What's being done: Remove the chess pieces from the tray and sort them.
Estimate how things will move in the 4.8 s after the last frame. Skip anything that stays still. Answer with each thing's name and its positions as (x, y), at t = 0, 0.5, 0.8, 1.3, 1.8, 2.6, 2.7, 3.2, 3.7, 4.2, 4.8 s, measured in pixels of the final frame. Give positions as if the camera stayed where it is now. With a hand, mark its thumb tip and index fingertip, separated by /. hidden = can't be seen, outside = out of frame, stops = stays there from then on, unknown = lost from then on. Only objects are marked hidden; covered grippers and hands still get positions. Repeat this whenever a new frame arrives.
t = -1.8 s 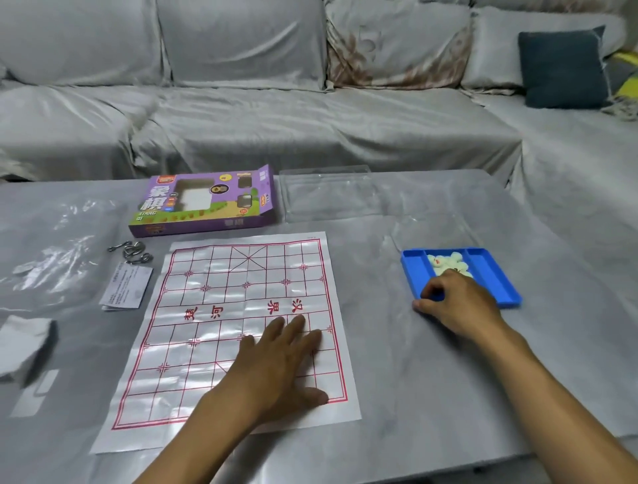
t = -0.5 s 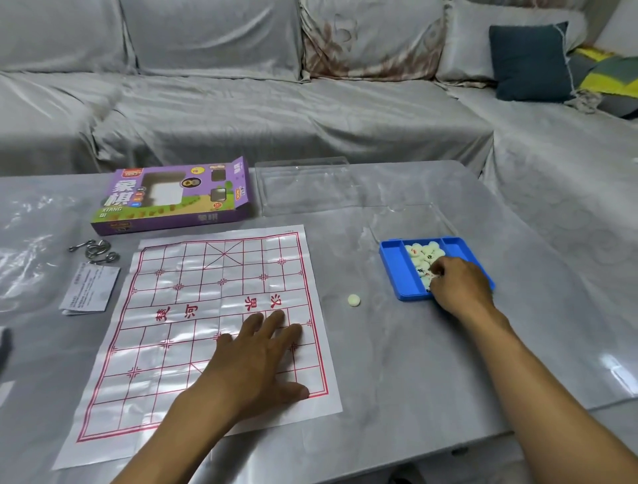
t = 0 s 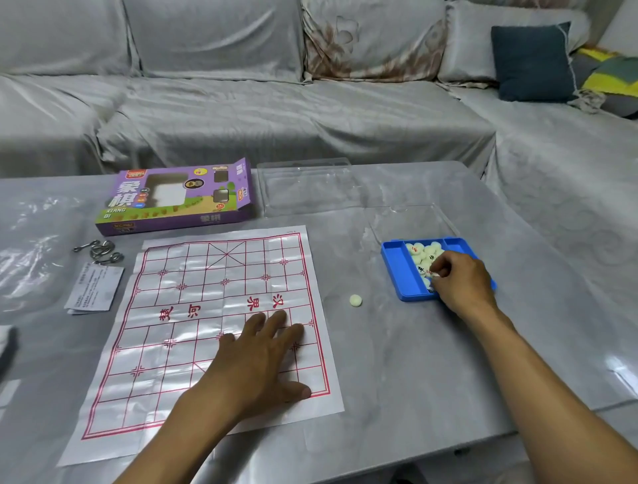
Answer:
cream chess piece with black character: hidden hidden hidden (398, 251) (359, 289) (359, 289) (359, 289) (359, 289) (359, 289) (359, 289) hidden
round cream chess piece: hidden hidden hidden hidden hidden hidden hidden hidden hidden (373, 270) (360, 288)
right hand: (438, 279)/(434, 271) (350, 309)/(354, 301) (431, 268)/(425, 259) (401, 249)/(402, 253) (428, 253)/(425, 246) (414, 256)/(409, 254) (432, 271)/(430, 265) (376, 281)/(382, 282) (439, 279)/(427, 267) (375, 271)/(377, 271) (433, 276)/(420, 275)

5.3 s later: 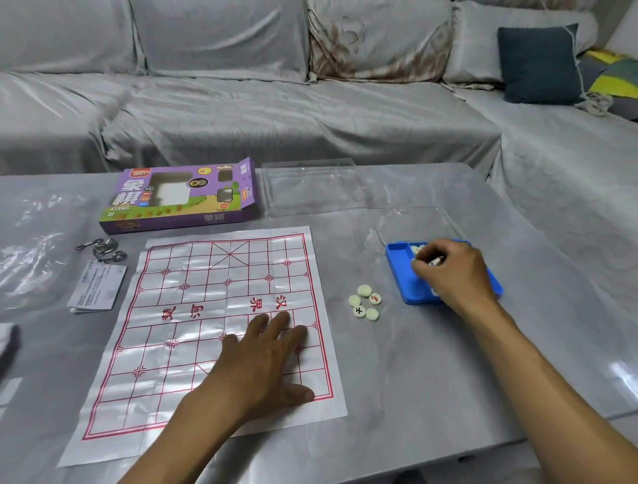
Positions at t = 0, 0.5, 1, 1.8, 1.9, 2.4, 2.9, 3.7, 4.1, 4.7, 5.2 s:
cream chess piece with red character: hidden hidden hidden hidden hidden hidden (463, 284) (402, 283) (373, 282) (342, 275) (342, 275)
right hand: (419, 263)/(418, 263) (432, 265)/(434, 277) (433, 285)/(434, 284) (377, 298)/(391, 305) (412, 271)/(420, 282) (444, 277)/(445, 276) (373, 296)/(377, 300) (443, 284)/(446, 281) (371, 284)/(372, 280) (443, 277)/(435, 268) (357, 290)/(361, 289)

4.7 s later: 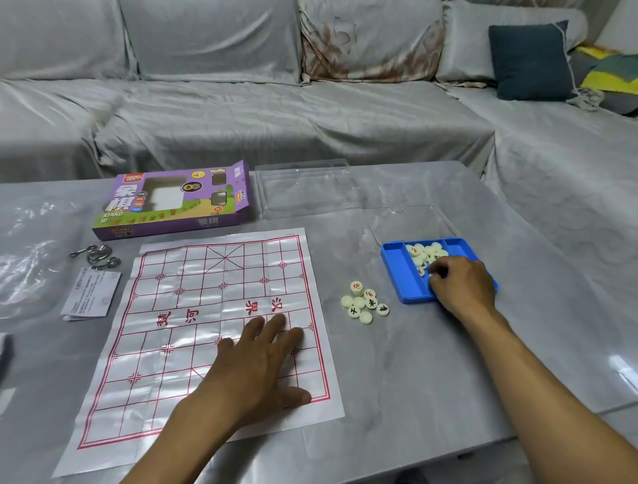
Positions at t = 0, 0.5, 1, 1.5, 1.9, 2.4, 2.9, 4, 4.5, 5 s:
round cream chess piece: hidden hidden hidden hidden hidden hidden (386, 257) hidden (366, 273) (366, 273)
right hand: (438, 275)/(430, 267) (352, 291)/(357, 289) (432, 275)/(415, 266) (433, 274)/(427, 275) (370, 276)/(371, 278) (430, 269)/(420, 254) (390, 254)/(391, 257) (372, 272)/(378, 276) (429, 271)/(427, 265) (374, 285)/(376, 288)

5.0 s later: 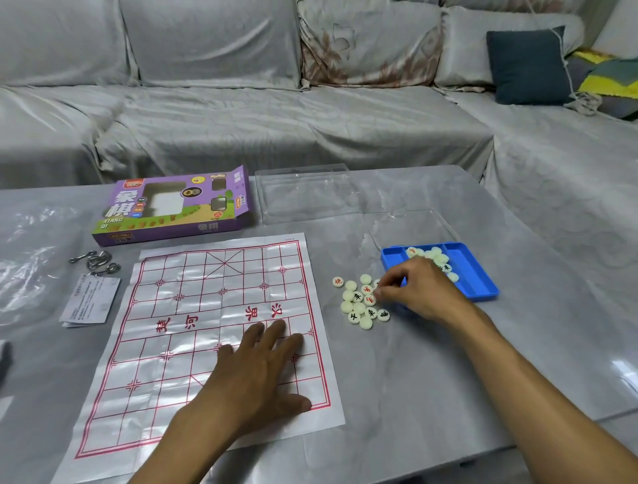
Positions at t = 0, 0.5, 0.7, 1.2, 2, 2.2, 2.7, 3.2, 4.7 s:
cream chess piece with black character: hidden (423, 271) (423, 271) (425, 272) (407, 263) (402, 272) (390, 294) (389, 295) hidden
right hand: (373, 291)/(376, 293) (441, 278)/(440, 275) (396, 267)/(403, 267) (435, 277)/(428, 268) (405, 264)/(411, 264) (386, 274)/(390, 273) (448, 288)/(445, 282) (391, 286)/(385, 283) (457, 283)/(454, 268)

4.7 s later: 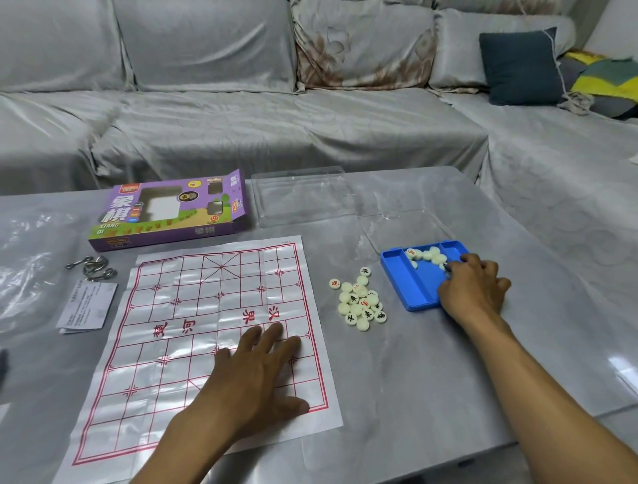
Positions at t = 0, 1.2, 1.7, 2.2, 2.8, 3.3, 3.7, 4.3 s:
right hand: (452, 283)/(449, 268) (429, 272)/(414, 261) (428, 276)/(426, 276) (407, 259)/(400, 246) (429, 277)/(419, 269) (378, 267)/(383, 267) (430, 273)/(406, 257) (376, 273)/(376, 268)

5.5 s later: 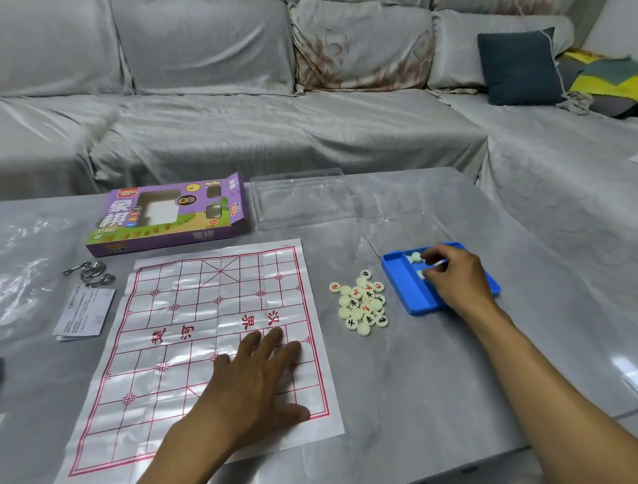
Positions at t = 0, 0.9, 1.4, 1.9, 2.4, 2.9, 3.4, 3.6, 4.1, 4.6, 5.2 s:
cream chess piece with black character: hidden hidden hidden hidden hidden hidden hidden hidden hidden (370, 283) (388, 296)
right hand: (428, 269)/(421, 258) (427, 277)/(425, 276) (365, 278)/(362, 281) (424, 273)/(418, 269) (424, 274)/(427, 267) (433, 270)/(432, 271) (388, 289)/(378, 281) (391, 300)/(384, 295) (438, 280)/(430, 273) (370, 282)/(366, 278) (440, 275)/(432, 262)

